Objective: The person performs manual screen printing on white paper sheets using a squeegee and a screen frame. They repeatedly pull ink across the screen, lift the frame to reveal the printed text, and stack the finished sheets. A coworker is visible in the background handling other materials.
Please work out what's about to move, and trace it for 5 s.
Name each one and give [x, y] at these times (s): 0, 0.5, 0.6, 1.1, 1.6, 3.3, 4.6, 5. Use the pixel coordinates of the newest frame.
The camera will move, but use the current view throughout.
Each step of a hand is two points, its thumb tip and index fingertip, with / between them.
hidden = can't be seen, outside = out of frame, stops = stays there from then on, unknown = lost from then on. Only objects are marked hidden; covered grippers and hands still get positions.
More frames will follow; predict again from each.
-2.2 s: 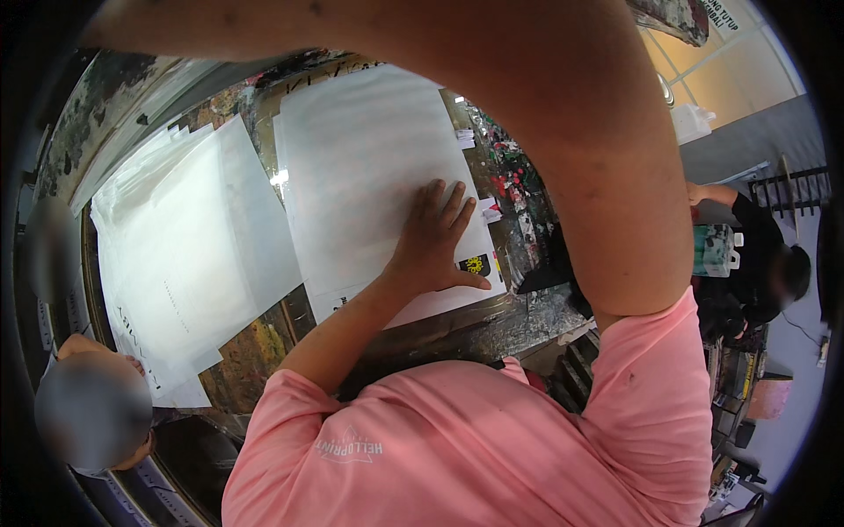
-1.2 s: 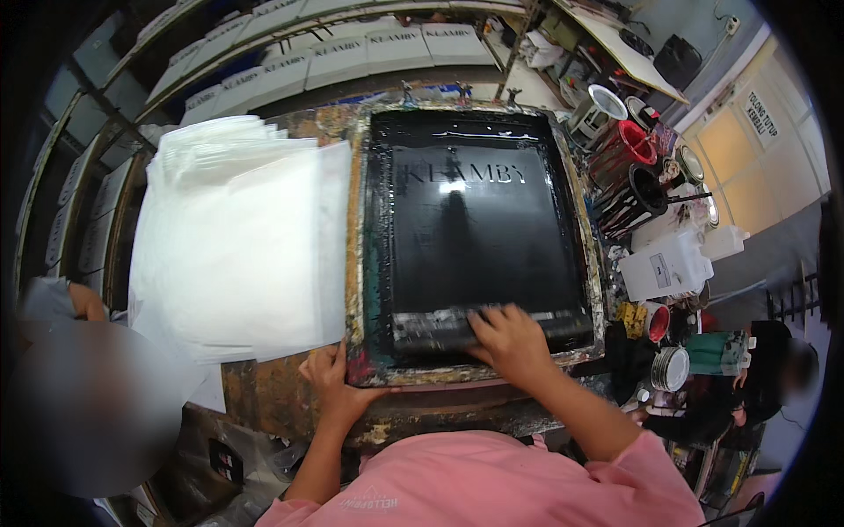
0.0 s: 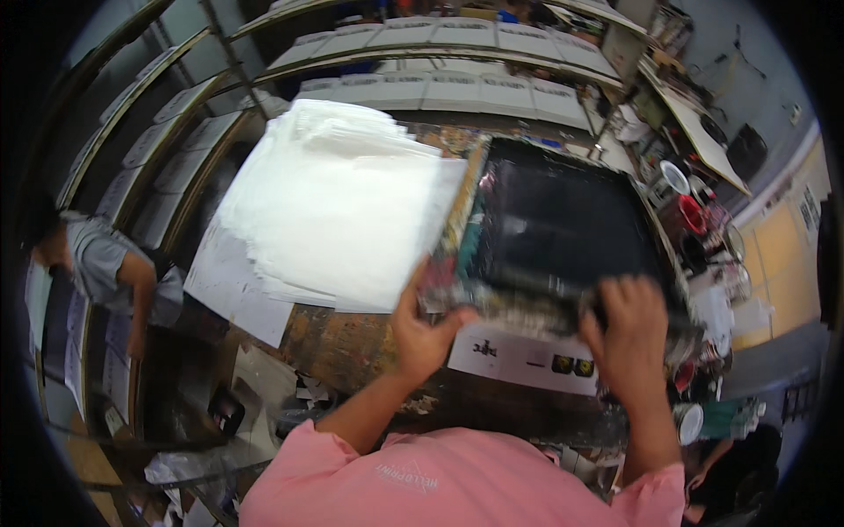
ink-stained wooden screen frame: [561, 231] [600, 126] [614, 134] [624, 172] [639, 201] [586, 256] [563, 258] [595, 211]
long black squeegee: [593, 292] [643, 95] [648, 101] [655, 132] [652, 170] [606, 270] [566, 315] [644, 191]
thin white sheet: hidden [544, 271] [542, 275] [534, 282] [459, 275] [315, 279] hidden hidden
left hand: [473, 314]/[421, 253] [496, 185]/[497, 177] [498, 183]/[500, 180] [493, 181]/[499, 176] [329, 245]/[334, 249] [458, 298]/[429, 237] [452, 363]/[414, 307] [452, 221]/[395, 172]
right hand: [585, 313]/[603, 286] [634, 113]/[648, 102] [637, 118]/[651, 112] [619, 114]/[640, 127] [609, 152]/[633, 155] [582, 283]/[602, 262] [535, 315]/[553, 299] [621, 188]/[645, 187]

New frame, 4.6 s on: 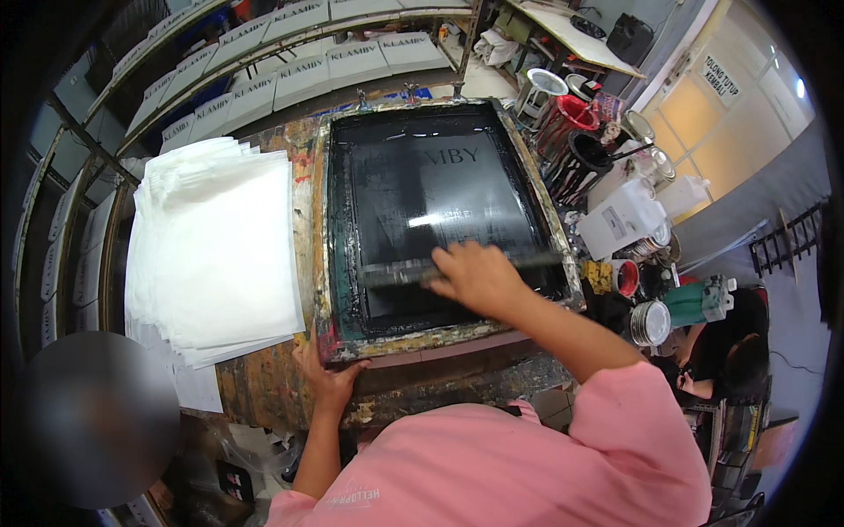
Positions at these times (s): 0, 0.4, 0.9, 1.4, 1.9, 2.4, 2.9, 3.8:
ink-stained wooden screen frame: [442, 211] [425, 161] [412, 51] [385, 120] [391, 120] [380, 92] [405, 105] [432, 224]
long black squeegee: [464, 270] [472, 114] [447, 1] [445, 55] [451, 56] hidden hidden [438, 212]
thin white sheet: [445, 313] [445, 313] [431, 235] [339, 263] [213, 286] stops
left hand: [371, 362]/[312, 323] [281, 238]/[219, 211] [355, 158]/[354, 156] [219, 286]/[224, 289] [323, 357]/[290, 297] [509, 348]/[495, 275] [495, 318]/[469, 247] [374, 375]/[330, 346]
right hand: [431, 284]/[444, 259] [433, 124]/[475, 107] [419, 2]/[480, 18] [433, 50]/[489, 55] [428, 52]/[465, 36] [457, 63]/[500, 79] [426, 24]/[480, 43] [419, 230]/[419, 206]

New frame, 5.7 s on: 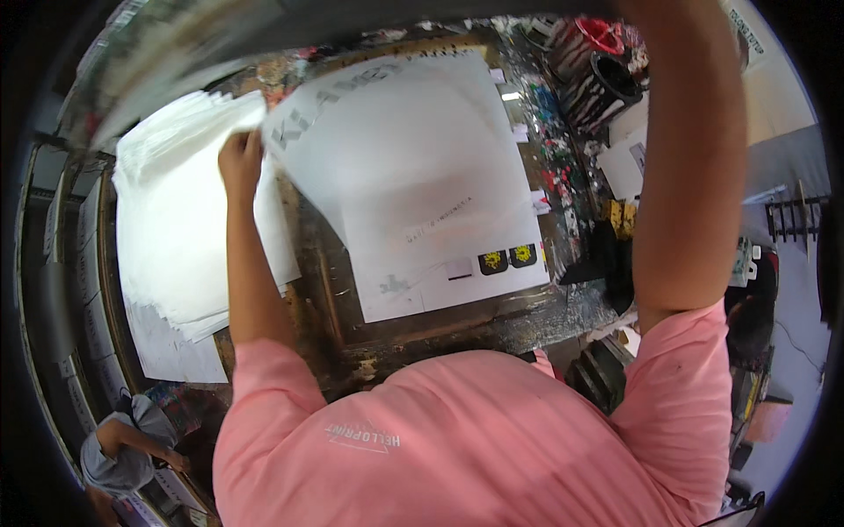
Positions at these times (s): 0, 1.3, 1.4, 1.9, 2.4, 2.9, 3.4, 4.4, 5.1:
ink-stained wooden screen frame: [316, 20] [260, 14] [278, 8] [415, 93] [436, 149] [433, 148] [436, 143] outside [353, 62]
long black squeegee: hidden hidden hidden [480, 23] [464, 245] [409, 43] [474, 221] hidden outside
thin white sheet: [402, 158] [190, 269] [190, 269] [190, 269] [190, 269] [190, 269] [190, 269] hidden hidden
thin white sheet: hidden [443, 169] [443, 165] [446, 236] hidden hidden hidden [431, 146] [209, 281]
left hand: [256, 133]/[257, 143] [523, 290]/[508, 209] [522, 291]/[507, 214] [316, 233]/[236, 180] [376, 324]/[323, 288] [378, 338]/[304, 288] [370, 318]/[304, 275] [330, 78]/[330, 80] [170, 328]/[159, 337]
right hand: outside [515, 139]/[552, 121] [517, 129]/[557, 116] [390, 59]/outside [449, 268]/[439, 230] [379, 57]/[395, 47] [434, 239]/[452, 208] unknown

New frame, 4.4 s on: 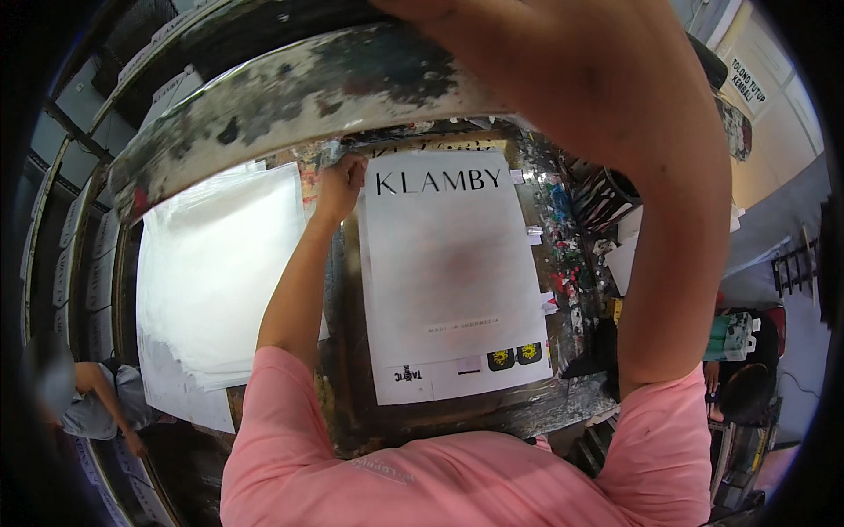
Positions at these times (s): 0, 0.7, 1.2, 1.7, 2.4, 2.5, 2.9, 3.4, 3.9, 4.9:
ink-stained wooden screen frame: [409, 86] [393, 209] [372, 193] [368, 175] [451, 254] [453, 250] [449, 247] [450, 249] [444, 244] [403, 126]
long black squeegee: [442, 13] [500, 123] hidden hidden [480, 362] [480, 358] [445, 185] [457, 213] [511, 269] [480, 33]
thin white sheet: [451, 253] [234, 346] [239, 362] [239, 362] [239, 362] [239, 362] hidden hidden hidden hidden
thin white sheet: hidden hidden [402, 259] [451, 257] hidden hidden hidden hidden [446, 375] [450, 254]
left hand: [361, 166]/[361, 167] [183, 371]/[171, 376] [489, 386]/[474, 315] [535, 397]/[535, 328] [383, 393]/[335, 359] [386, 397]/[338, 364] [391, 407]/[337, 367] [387, 404]/[327, 359] [298, 349]/[237, 302] [367, 164]/[370, 162]
right hand: outside/[506, 22] [441, 138]/[491, 87] [452, 132]/[531, 141] [539, 256]/[571, 241] [464, 382]/[464, 353] [463, 383]/[458, 352] [421, 203]/[426, 183] [428, 232]/[439, 213] [463, 289]/[501, 250] [407, 17]/[487, 32]

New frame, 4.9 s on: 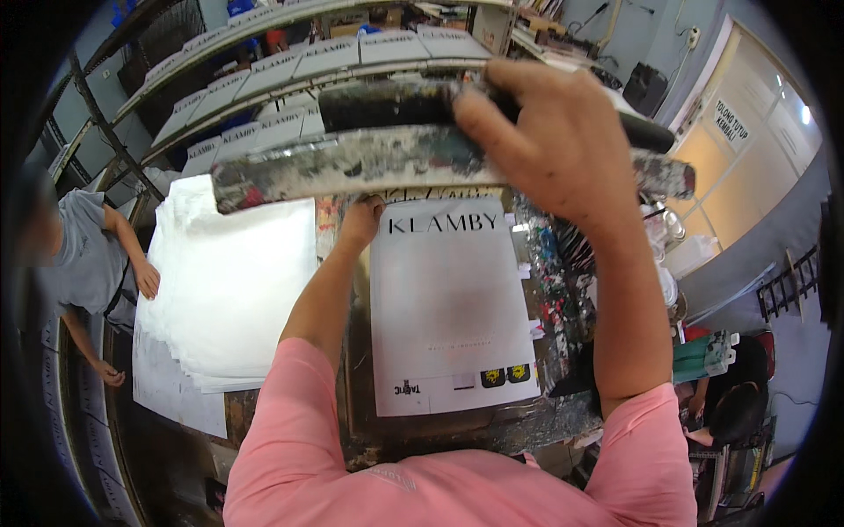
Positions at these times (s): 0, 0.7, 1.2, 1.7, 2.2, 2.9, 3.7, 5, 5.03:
ink-stained wooden screen frame: [442, 161] [430, 198] [449, 190] [386, 182] [474, 242] [450, 280] [452, 279] [438, 172] [438, 184]
long black squeegee: [494, 105] [511, 144] [519, 137] [517, 163] [515, 189] [461, 305] [467, 303] [491, 116] [493, 132]
thin white sheet: [448, 287] [266, 327] [231, 336] [231, 336] [231, 336] [231, 336] hidden hidden hidden
thin white sheet: hidden hidden [313, 295] [452, 302] [464, 316] hidden hidden [424, 284] [416, 291]
left hand: [379, 202]/[381, 200] [175, 355]/[172, 359] [402, 398]/[384, 330] [523, 409]/[517, 344] [402, 342]/[344, 276] [389, 420]/[340, 374] [385, 412]/[331, 368] [312, 235]/[311, 241] [299, 248]/[299, 254]
right hand: [455, 92]/[498, 103] [480, 149]/[508, 126] [469, 126]/[512, 143] [523, 274]/[542, 266] [453, 208]/[499, 167] [443, 322]/[444, 294] [440, 317]/[453, 296] [447, 113]/[488, 94] [448, 124]/[482, 95]

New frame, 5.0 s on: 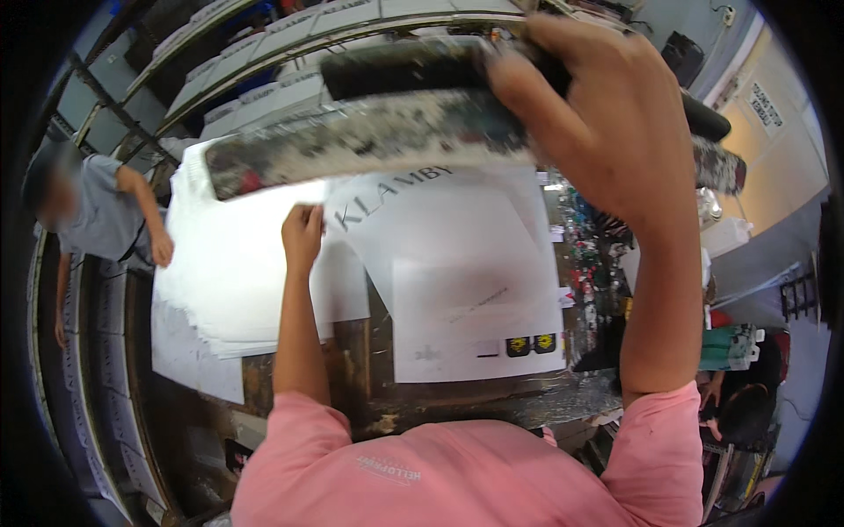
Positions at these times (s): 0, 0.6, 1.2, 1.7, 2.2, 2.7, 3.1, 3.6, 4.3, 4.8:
ink-stained wooden screen frame: [468, 132] [458, 177] [390, 127] [454, 145] [481, 241] [477, 236] [476, 237] [488, 242] [463, 93] [457, 144]
long black squeegee: [534, 72] [553, 121] hidden hidden [501, 344] [476, 188] [476, 162] [515, 332] [514, 30] [531, 84]
thin white sheet: [442, 250] [249, 282] [249, 282] [249, 282] [249, 282] hidden hidden hidden hidden hidden
thin white sheet: hidden hidden [480, 259] [483, 261] hidden hidden hidden hidden [475, 250] [430, 251]
left hand: [318, 205]/[318, 211] [352, 343]/[322, 289] [545, 375]/[541, 303] [530, 332]/[515, 268] [404, 372]/[359, 330] [406, 390]/[356, 340] [406, 392]/[349, 339] [389, 366]/[339, 317] [403, 168]/[399, 156] [299, 223]/[302, 227]
right hand: [480, 59]/[519, 31] [497, 114]/[534, 87] [552, 217]/[585, 223] [474, 11]/[551, 60] [479, 364]/[484, 337] [451, 201]/[459, 183] [446, 169]/[460, 156] [482, 345]/[501, 320] outside/[558, 51] [489, 69]/[534, 57]

